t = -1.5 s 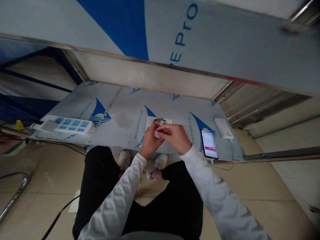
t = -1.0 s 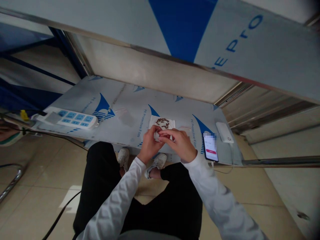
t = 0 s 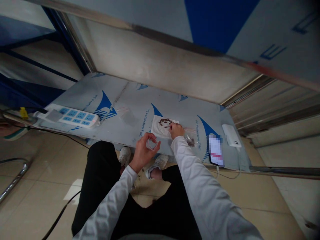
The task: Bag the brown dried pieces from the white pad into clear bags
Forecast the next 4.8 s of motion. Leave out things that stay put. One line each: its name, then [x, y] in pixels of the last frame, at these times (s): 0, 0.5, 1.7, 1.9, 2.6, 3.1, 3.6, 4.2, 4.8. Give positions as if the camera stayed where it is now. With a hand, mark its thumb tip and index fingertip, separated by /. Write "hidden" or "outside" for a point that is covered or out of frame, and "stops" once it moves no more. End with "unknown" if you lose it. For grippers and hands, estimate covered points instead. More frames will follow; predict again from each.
clear zip bag: [151, 145] [157, 147] [164, 164] [165, 166] [170, 166] [190, 137] stops
clear zip bag: [125, 116] [125, 116] [125, 116] [125, 116] [125, 116] [125, 116] [120, 116] [110, 122] [162, 167]
left hand: [158, 142]/[154, 139] [164, 148]/[163, 142] [165, 156]/[163, 155] [170, 160]/[169, 160] [171, 159]/[171, 159] [131, 127]/[127, 125] [121, 119]/[119, 119] [118, 123]/[116, 122] [161, 164]/[154, 158]
right hand: [171, 128]/[169, 126] [160, 150]/[158, 144] [173, 160]/[172, 160] [173, 162]/[172, 163] [182, 161]/[181, 166] [198, 130]/[202, 129] [190, 162]/[191, 157] [170, 164]/[170, 157] [173, 166]/[170, 167]

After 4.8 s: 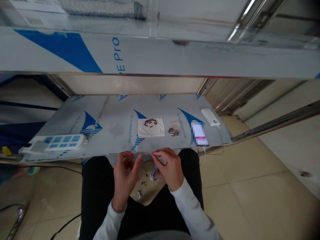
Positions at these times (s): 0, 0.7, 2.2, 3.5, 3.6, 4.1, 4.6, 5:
clear zip bag: [144, 159] [146, 168] [132, 157] [132, 156] [129, 155] [126, 155] [127, 155] [132, 154]
left hand: [142, 157]/[137, 155] [147, 171]/[147, 176] [141, 156]/[132, 151] [141, 152]/[137, 150] [138, 152]/[134, 150] [135, 151]/[131, 150] [135, 151]/[131, 149] [139, 152]/[137, 146]
right hand: [152, 155]/[150, 157] [154, 167]/[147, 167] [155, 124]/[155, 123] [151, 127]/[149, 127] [151, 126]/[150, 127] [145, 124]/[145, 124] [144, 123]/[143, 123] [132, 148]/[131, 148]

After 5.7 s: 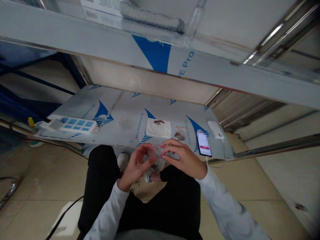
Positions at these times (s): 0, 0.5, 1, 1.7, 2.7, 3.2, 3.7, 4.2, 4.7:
clear zip bag: [157, 159] [157, 160] [159, 160] [167, 161] [164, 162] [177, 139] [181, 132] stops
clear zip bag: [125, 123] [125, 123] [125, 123] [125, 123] [125, 123] [125, 123] [119, 119] [126, 124] [153, 145]
left hand: [157, 156]/[154, 148] [155, 151]/[154, 151] [159, 152]/[158, 153] [168, 155]/[167, 156] [169, 157]/[168, 158] [148, 133]/[148, 133] [120, 120]/[119, 120] [131, 121]/[131, 120] [152, 141]/[149, 143]
right hand: [163, 157]/[162, 158] [161, 154]/[160, 155] [162, 155]/[161, 155] [173, 157]/[171, 157] [171, 156]/[170, 158] [180, 130]/[181, 129] [186, 126]/[191, 122] [154, 120]/[151, 115] [155, 142]/[155, 139]

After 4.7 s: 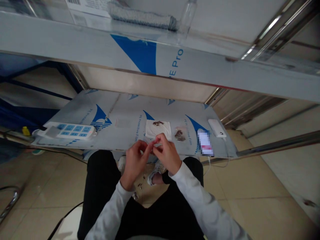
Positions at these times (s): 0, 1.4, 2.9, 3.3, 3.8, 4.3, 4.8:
clear zip bag: [151, 149] [159, 164] [141, 157] [163, 161] [143, 161] [132, 162] [137, 166]
left hand: [150, 145]/[147, 147] [160, 166]/[164, 158] [149, 157]/[145, 153] [167, 162]/[167, 156] [150, 159]/[145, 157] [143, 160]/[136, 156] [152, 167]/[142, 161]
right hand: [154, 146]/[153, 142] [158, 166]/[158, 166] [159, 130]/[157, 128] [162, 161]/[160, 159] [165, 124]/[163, 122] [159, 121]/[159, 121] [142, 164]/[140, 165]

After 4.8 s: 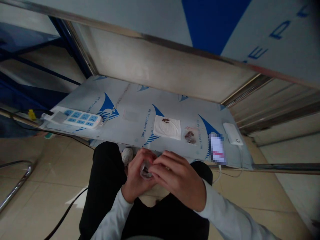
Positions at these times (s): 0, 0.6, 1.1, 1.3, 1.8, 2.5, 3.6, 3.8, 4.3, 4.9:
clear zip bag: [146, 171] [149, 157] [145, 157] [145, 157] [153, 159] [168, 171] [168, 170] [165, 170] [168, 170] [167, 168]
left hand: [162, 173]/[152, 165] [158, 156]/[152, 153] [154, 156]/[148, 153] [154, 156]/[147, 153] [161, 161]/[157, 155] [165, 170]/[163, 168] [172, 170]/[170, 169] [173, 172]/[171, 169] [175, 170]/[173, 169] [172, 167]/[169, 167]
right hand: [152, 170]/[150, 170] [169, 125]/[167, 122] [168, 121]/[164, 120] [168, 119]/[165, 120] [157, 158]/[154, 158] [176, 178]/[176, 168] [179, 172]/[177, 171] [179, 172]/[177, 174] [181, 169]/[178, 171] [177, 168]/[174, 168]

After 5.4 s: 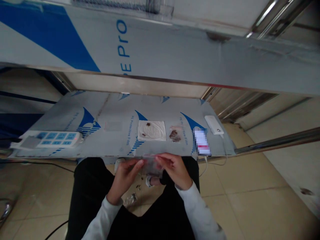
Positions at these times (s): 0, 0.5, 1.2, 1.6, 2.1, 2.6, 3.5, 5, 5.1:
clear zip bag: [151, 165] [174, 133] stops
clear zip bag: [114, 126] [105, 129] [133, 150] [143, 173] [135, 169] [127, 170] [122, 170] [147, 166] [148, 166]
bunch of brown dried pieces: [148, 124] [148, 124] [148, 124] [148, 124] [148, 124] [148, 124] [148, 126] [143, 166] [144, 166]
left hand: [142, 162]/[145, 164] [106, 130]/[102, 129] [128, 157]/[132, 153] [135, 172]/[139, 170] [138, 166]/[135, 161] [132, 168]/[126, 164] [126, 167]/[121, 163] [151, 168]/[147, 160] [151, 167]/[148, 160]
right hand: [156, 161]/[152, 161] [180, 126]/[185, 123] [135, 149]/[134, 144] [148, 163]/[140, 168] [140, 151]/[139, 150] [145, 132]/[145, 132] [149, 126]/[148, 125] [144, 167]/[138, 167] [142, 170]/[138, 170]

